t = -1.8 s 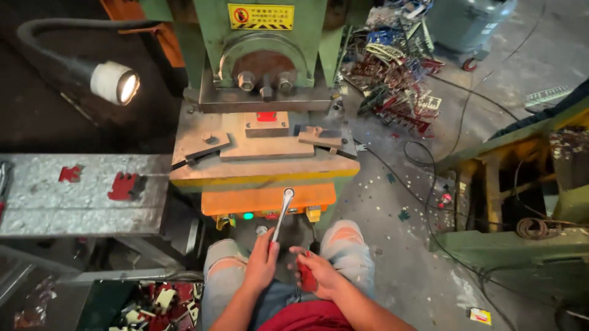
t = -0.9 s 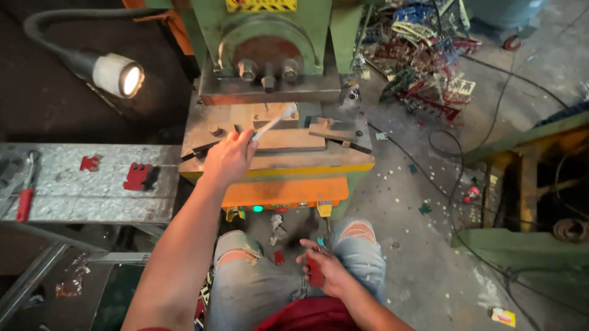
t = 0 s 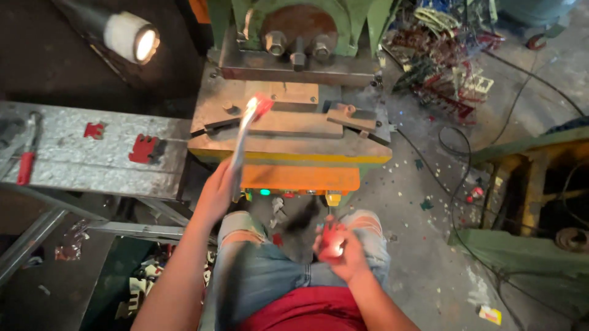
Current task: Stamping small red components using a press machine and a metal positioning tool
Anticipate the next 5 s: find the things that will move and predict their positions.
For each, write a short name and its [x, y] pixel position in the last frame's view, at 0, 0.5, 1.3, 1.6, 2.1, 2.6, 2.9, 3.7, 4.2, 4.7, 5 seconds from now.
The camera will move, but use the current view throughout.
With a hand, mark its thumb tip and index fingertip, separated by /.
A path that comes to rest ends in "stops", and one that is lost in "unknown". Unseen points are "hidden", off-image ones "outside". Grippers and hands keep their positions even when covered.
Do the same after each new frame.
metal wand tool with red handle: [239, 150] [273, 184] [333, 245] [327, 246] [314, 224] [271, 112] [277, 108] [291, 196] [288, 175] [280, 109] [279, 104]
stack of red notched plates: [332, 244] [354, 216] [375, 218] [369, 215] [364, 217] [314, 257] stops
red notched plate: hidden [354, 211] [372, 213] [366, 211] [343, 180] [285, 88] [290, 87] [289, 84] hidden hidden hidden
right hand: [338, 232]/[329, 217] [367, 210]/[357, 190] [390, 217]/[377, 187] [383, 213]/[375, 185] [375, 204]/[371, 188] [302, 238]/[300, 232] [302, 238]/[299, 233] [305, 234]/[300, 231] stops

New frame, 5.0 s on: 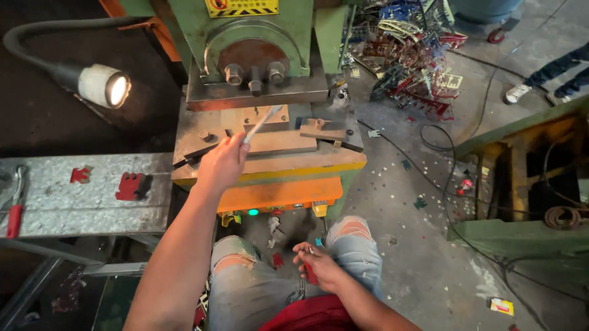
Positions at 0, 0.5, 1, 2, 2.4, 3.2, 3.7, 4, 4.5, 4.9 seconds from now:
metal wand tool with red handle: [254, 131] [249, 128] [252, 129] [230, 133] [202, 204] [239, 266] [245, 208] [241, 156] [238, 130] [233, 173]
stack of red notched plates: [309, 271] [311, 273] [310, 271] [306, 269] [304, 266] [278, 234] [298, 259] [301, 268] stops
red notched plate: hidden hidden hidden hidden hidden [259, 229] [236, 169] [246, 121] [248, 109] [244, 106]
left hand: [244, 148]/[243, 136] [243, 145]/[241, 131] [244, 144]/[243, 132] [228, 152]/[224, 145] [203, 227]/[201, 214] [225, 297]/[228, 276] [243, 235]/[244, 221] [236, 178]/[240, 172] [232, 139]/[236, 150] [243, 194]/[238, 185]
right hand: [301, 254]/[296, 250] [301, 254]/[296, 250] [300, 254]/[296, 251] [298, 253]/[293, 248] [301, 253]/[293, 241] [281, 220]/[279, 215] [298, 237]/[287, 234] [296, 251]/[289, 246] [295, 248]/[287, 245] [295, 246]/[288, 243]

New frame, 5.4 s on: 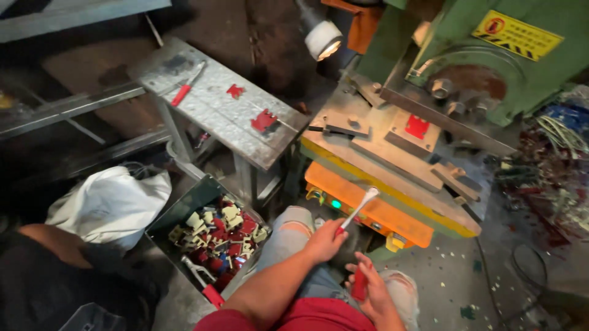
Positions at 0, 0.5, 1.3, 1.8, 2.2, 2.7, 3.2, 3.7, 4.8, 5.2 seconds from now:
metal wand tool with red handle: [351, 218] [369, 211] [397, 141] [381, 137] [295, 179] [285, 228] [351, 222] [391, 152] [383, 143] [337, 204]
stack of red notched plates: [359, 283] [353, 288] [350, 294] [351, 294] [365, 281] [384, 244] [388, 263] [357, 290] stops
red notched plate: [417, 127] hidden hidden [406, 130] [314, 155] hidden hidden hidden hidden hidden
red notched plate: hidden hidden hidden hidden hidden [386, 237] [390, 186] [416, 136] stops
left hand: [344, 234]/[344, 220] [354, 228]/[360, 211] [383, 151]/[389, 136] [370, 146]/[368, 140] [285, 200]/[287, 190] [270, 250]/[274, 246] [332, 242]/[338, 235] [380, 158]/[372, 165] [379, 150]/[372, 150] [329, 224]/[330, 208]
right hand: [362, 264]/[357, 253] [354, 273]/[349, 260] [350, 275]/[347, 263] [352, 276]/[348, 264] [371, 277]/[367, 256] [400, 244]/[393, 220] [402, 247]/[394, 239] [363, 271]/[357, 268] [360, 271]/[355, 268] [357, 268]/[353, 263]

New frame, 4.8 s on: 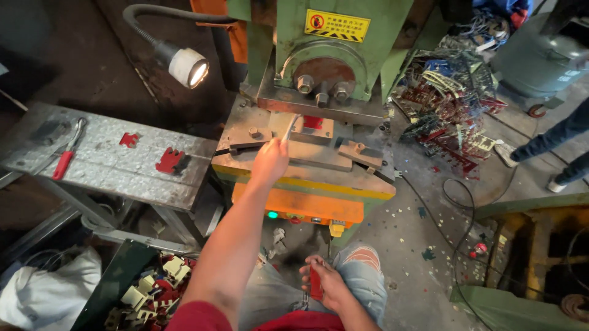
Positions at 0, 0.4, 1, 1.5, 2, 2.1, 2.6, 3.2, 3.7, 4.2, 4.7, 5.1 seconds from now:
metal wand tool with red handle: [286, 137] [270, 208] [287, 211] [295, 138] [293, 136] [291, 135] [293, 134] [278, 136] [190, 237] [154, 278] [284, 208] [292, 153]
stack of red notched plates: [316, 282] [314, 280] [320, 277] [318, 281] [316, 279] [315, 278] [313, 280] [315, 279] [314, 277] [299, 250] [330, 247] [320, 280]
red notched plate: [313, 122] [313, 122] hidden hidden hidden hidden hidden [287, 115] [199, 197] hidden hidden hidden
red notched plate: hidden hidden hidden hidden hidden hidden hidden hidden hidden [292, 246] [290, 167] [300, 124]
left hand: [285, 146]/[281, 147] [269, 230]/[266, 215] [280, 230]/[280, 212] [291, 149]/[289, 136] [283, 149]/[285, 134] [282, 148]/[283, 133] [285, 147]/[286, 132] [274, 149]/[272, 145] [193, 259]/[190, 249] [170, 301]/[171, 297] [279, 231]/[283, 218] [286, 174]/[286, 167]
right hand: [313, 261]/[308, 260] [311, 259]/[306, 256] [320, 271]/[312, 255] [320, 272]/[310, 257] [320, 266]/[309, 255] [317, 267]/[307, 256] [315, 266]/[305, 256] [314, 267]/[305, 257] [316, 262]/[308, 252] [303, 234]/[293, 221] [334, 222]/[326, 219] [322, 259]/[314, 254]

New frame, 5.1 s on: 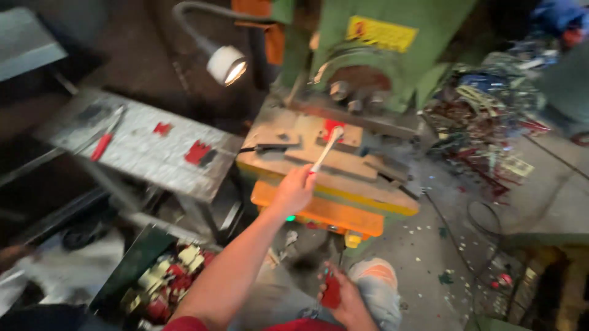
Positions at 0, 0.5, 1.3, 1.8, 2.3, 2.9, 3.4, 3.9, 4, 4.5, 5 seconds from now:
metal wand tool with red handle: [321, 158] [334, 146] [294, 213] [306, 222] [329, 203] [329, 139] [328, 140] [325, 139] [325, 137] [324, 141] [248, 113]
red notched plate: [333, 131] [346, 127] [347, 122] [347, 122] hidden hidden hidden hidden hidden [300, 120] [270, 104]
left hand: [313, 178]/[313, 172] [324, 157]/[323, 162] [294, 234]/[292, 218] [301, 245]/[300, 229] [318, 221]/[320, 211] [319, 149]/[320, 137] [315, 150]/[316, 139] [314, 149]/[314, 138] [314, 150]/[315, 137] [313, 152]/[313, 139] [245, 123]/[247, 125]

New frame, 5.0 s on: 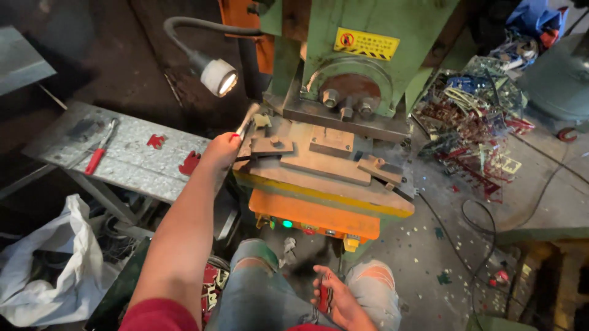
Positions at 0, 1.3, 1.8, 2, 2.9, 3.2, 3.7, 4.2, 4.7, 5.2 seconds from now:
metal wand tool with red handle: [240, 130] [262, 257] [315, 182] [322, 156] [322, 153] [299, 154] [317, 167] [300, 181] [294, 226] [310, 189]
stack of red notched plates: [324, 294] [328, 248] [335, 300] [329, 304] [328, 301] [329, 299] [327, 298] [328, 298] [325, 304] [330, 300]
red notched plate: hidden [323, 244] [330, 151] [335, 141] [334, 138] [337, 136] [337, 136] [337, 136] [337, 136] hidden
left hand: [238, 139]/[239, 141] [244, 287]/[249, 271] [308, 201]/[309, 200] [314, 170]/[314, 171] [315, 164]/[315, 166] [299, 166]/[299, 163] [311, 180]/[311, 182] [299, 200]/[301, 203] [291, 251]/[291, 235] [303, 212]/[304, 193]
right hand: [325, 283]/[317, 267] [340, 242]/[332, 224] [345, 279]/[334, 266] [330, 286]/[321, 276] [328, 281]/[320, 273] [330, 280]/[321, 271] [327, 278]/[319, 272] [328, 279]/[320, 270] [323, 297]/[316, 275] [335, 294]/[324, 274]

